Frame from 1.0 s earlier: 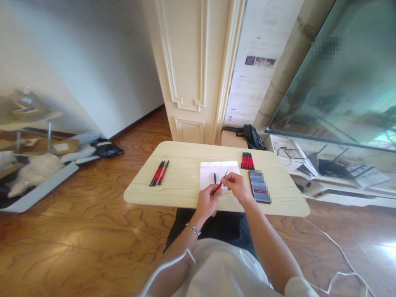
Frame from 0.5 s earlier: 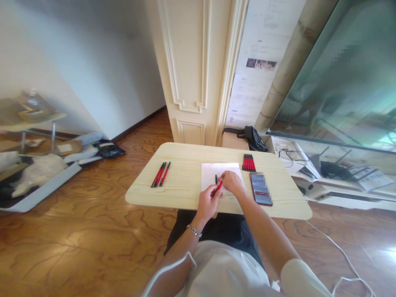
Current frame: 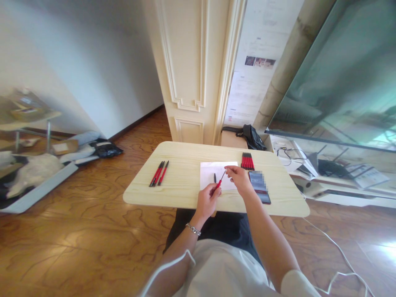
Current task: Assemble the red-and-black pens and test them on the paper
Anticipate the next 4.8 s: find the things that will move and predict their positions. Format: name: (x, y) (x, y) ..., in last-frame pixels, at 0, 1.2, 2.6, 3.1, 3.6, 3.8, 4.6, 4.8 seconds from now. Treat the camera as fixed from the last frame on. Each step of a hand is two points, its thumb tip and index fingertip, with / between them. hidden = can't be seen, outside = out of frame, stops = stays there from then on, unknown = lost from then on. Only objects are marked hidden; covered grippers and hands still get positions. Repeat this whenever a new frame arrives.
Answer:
black pen grip section: (215, 177) (215, 177) (229, 166) (229, 165) (223, 176) (223, 177) (225, 180) (227, 179)
right hand: (227, 170)/(225, 169) (230, 169)/(229, 170) (230, 162)/(230, 158) (233, 160)/(234, 156) (226, 171)/(226, 168) (227, 172)/(227, 168) (230, 175)/(230, 172) (229, 176)/(230, 172)

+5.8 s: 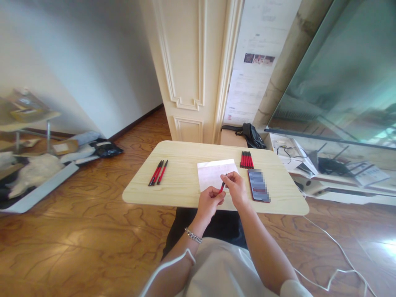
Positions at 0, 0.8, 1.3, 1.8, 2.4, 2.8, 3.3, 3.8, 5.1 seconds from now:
red-and-black pen: (222, 189) (222, 191) (222, 191) (214, 183) (222, 183) (242, 184) (243, 182) (237, 176) (233, 180)
black pen grip section: (225, 180) (224, 180) (224, 183) (209, 172) (213, 189) (234, 191) (234, 191) (227, 179) (223, 182)
left hand: (226, 192)/(222, 195) (225, 191)/(226, 195) (225, 194)/(224, 197) (217, 183)/(217, 182) (224, 189)/(221, 182) (209, 185)/(210, 183) (214, 189)/(218, 187) (216, 190)/(221, 188) (216, 189)/(221, 187)
right hand: (224, 176)/(227, 179) (228, 175)/(223, 176) (224, 176)/(224, 181) (225, 181)/(222, 183) (237, 175)/(233, 177) (254, 170)/(249, 176) (256, 168)/(248, 174) (249, 166)/(237, 172) (225, 181)/(225, 183)

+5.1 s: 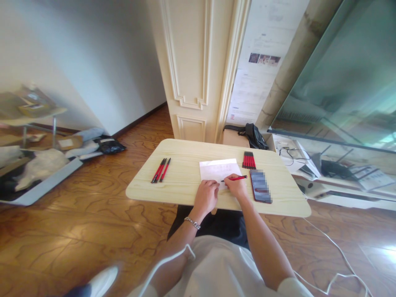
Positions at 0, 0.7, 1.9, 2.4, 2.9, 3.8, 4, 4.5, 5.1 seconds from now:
red-and-black pen: (235, 179) (248, 176) (221, 180) (245, 170) (260, 163) (255, 162) stops
black pen grip section: (225, 181) (237, 184) (210, 174) (239, 160) (257, 156) (254, 155) (254, 155) hidden hidden
right hand: (227, 180)/(227, 182) (260, 166)/(248, 175) (231, 183)/(230, 184) (247, 174)/(246, 173) (259, 164)/(260, 164) (256, 162)/(258, 165) (254, 162)/(257, 164) (246, 163)/(246, 163) (230, 178)/(229, 178)

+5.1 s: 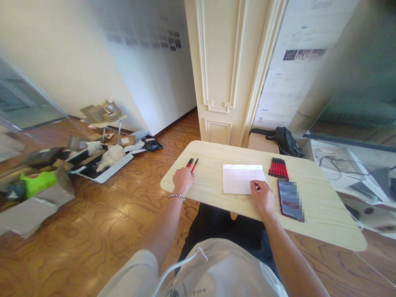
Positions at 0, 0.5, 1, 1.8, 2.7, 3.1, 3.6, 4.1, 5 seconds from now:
red-and-black pen: (193, 167) (239, 178) (250, 184) (248, 188) (248, 189) (249, 187) (244, 187) (246, 190) (245, 194)
black pen grip section: (196, 162) (242, 167) (247, 172) (246, 178) (245, 177) (248, 174) (247, 176) (246, 181) (248, 182)
left hand: (193, 172)/(191, 174) (237, 186)/(238, 190) (240, 190)/(240, 190) (234, 186)/(236, 186) (237, 190)/(239, 191) (238, 188)/(240, 187) (247, 187)/(248, 189) (246, 189)/(247, 198) (249, 190)/(251, 191)
right hand: (253, 184)/(252, 184) (251, 182)/(248, 179) (249, 180)/(248, 180) (255, 181)/(253, 183) (243, 177)/(249, 178) (247, 174)/(248, 181) (250, 174)/(245, 174) (250, 176)/(244, 177) (249, 175)/(248, 178)

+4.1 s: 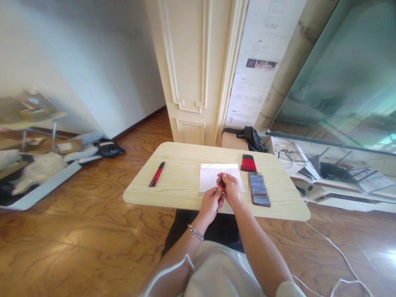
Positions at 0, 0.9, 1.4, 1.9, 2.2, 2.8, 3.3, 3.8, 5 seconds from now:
red-and-black pen: (222, 189) (221, 193) (221, 193) (221, 194) (221, 194) (221, 195) (220, 197) (219, 199) (216, 201)
black pen grip section: (222, 180) (224, 181) (223, 180) (222, 180) (222, 178) (222, 180) (222, 181) (228, 165) (219, 179)
left hand: (221, 187)/(224, 196) (224, 188)/(226, 189) (225, 189)/(226, 190) (225, 190)/(226, 190) (224, 189)/(226, 190) (224, 190)/(225, 188) (224, 190)/(224, 186) (223, 190)/(224, 188) (220, 187)/(220, 187)
right hand: (224, 174)/(219, 176) (223, 173)/(223, 176) (223, 174)/(223, 174) (222, 174)/(222, 175) (225, 174)/(220, 175) (222, 175)/(222, 174) (222, 177)/(222, 175) (228, 161)/(227, 161) (225, 171)/(224, 177)

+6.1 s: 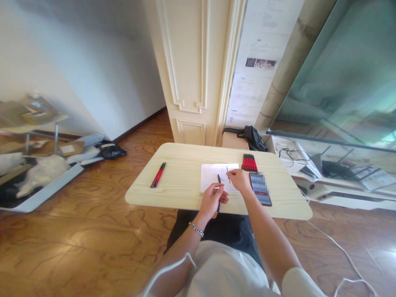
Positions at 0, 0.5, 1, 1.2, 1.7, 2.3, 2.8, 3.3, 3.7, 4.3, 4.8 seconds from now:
red-and-black pen: (219, 201) (219, 201) (223, 203) (223, 204) (223, 205) (223, 193) (235, 180) (234, 179) (236, 180) (236, 180) (234, 177)
left hand: (224, 187)/(224, 186) (221, 185)/(221, 184) (225, 188)/(225, 186) (227, 190)/(226, 187) (224, 189)/(224, 190) (225, 185)/(223, 183) (220, 185)/(219, 184) (212, 185)/(211, 183) (202, 183)/(202, 183) (204, 183)/(204, 184) (204, 184)/(204, 185)
right hand: (228, 173)/(228, 179) (226, 179)/(224, 185) (226, 189)/(224, 197) (226, 190)/(221, 192) (228, 178)/(228, 180) (224, 193)/(223, 192) (235, 178)/(235, 178) (235, 175)/(236, 179) (248, 181)/(243, 190) (239, 174)/(238, 179) (232, 176)/(235, 179)

